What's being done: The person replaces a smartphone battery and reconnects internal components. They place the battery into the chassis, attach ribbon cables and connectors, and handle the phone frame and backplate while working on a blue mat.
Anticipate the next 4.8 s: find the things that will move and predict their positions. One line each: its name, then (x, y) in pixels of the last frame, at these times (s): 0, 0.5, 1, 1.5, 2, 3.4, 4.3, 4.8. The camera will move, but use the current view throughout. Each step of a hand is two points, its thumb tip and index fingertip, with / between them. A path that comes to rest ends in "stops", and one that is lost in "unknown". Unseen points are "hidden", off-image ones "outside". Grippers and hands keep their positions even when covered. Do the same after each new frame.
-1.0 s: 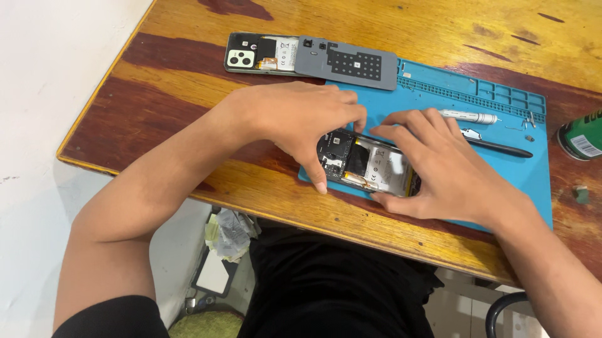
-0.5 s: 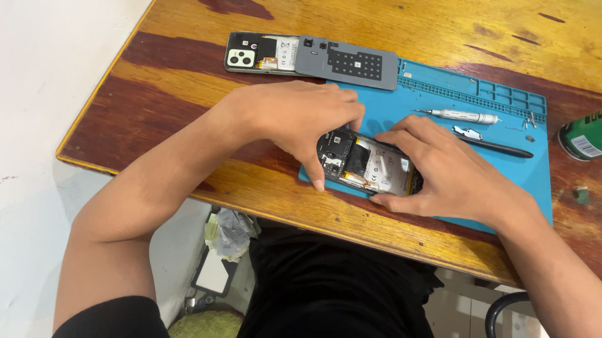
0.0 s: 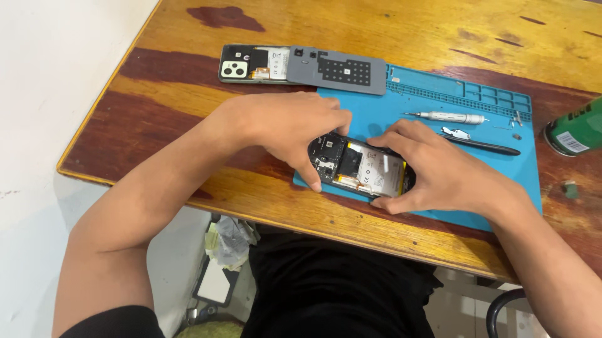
opened black smartphone with yellow-edged battery: (362, 168) (366, 169) (362, 166) (374, 152) (376, 132) (378, 138) stops
left hand: (311, 189)/(338, 134) (311, 184)/(333, 137) (315, 185)/(337, 136) (329, 167)/(340, 137) (348, 141)/(350, 117) (358, 149)/(359, 131) (360, 143)/(360, 133) (359, 150)/(356, 136)
right hand: (381, 206)/(374, 140) (400, 214)/(365, 159) (402, 213)/(364, 152) (415, 186)/(392, 152) (390, 144)/(387, 124) (390, 138)/(387, 127) (387, 148)/(381, 134) (385, 156)/(380, 136)

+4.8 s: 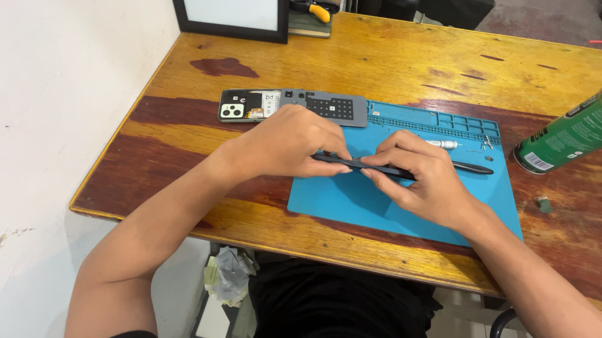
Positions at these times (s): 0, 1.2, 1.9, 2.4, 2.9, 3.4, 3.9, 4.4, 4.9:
opened black smartphone with yellow-edged battery: (362, 165) (357, 163) (357, 165) (354, 166) (357, 153) (380, 122) (359, 137) (365, 138) (368, 132)
left hand: (345, 173)/(342, 161) (344, 173)/(334, 161) (344, 172)/(338, 159) (323, 172)/(334, 162) (326, 159)/(331, 147) (329, 115)/(351, 111) (332, 82)/(341, 108) (337, 86)/(349, 111) (332, 83)/(344, 114)
right hand: (369, 178)/(363, 160) (365, 178)/(366, 167) (364, 176)/(368, 166) (363, 180)/(361, 167) (378, 168)/(370, 151) (440, 106)/(415, 111) (419, 118)/(401, 119) (433, 111)/(412, 138) (424, 110)/(407, 132)

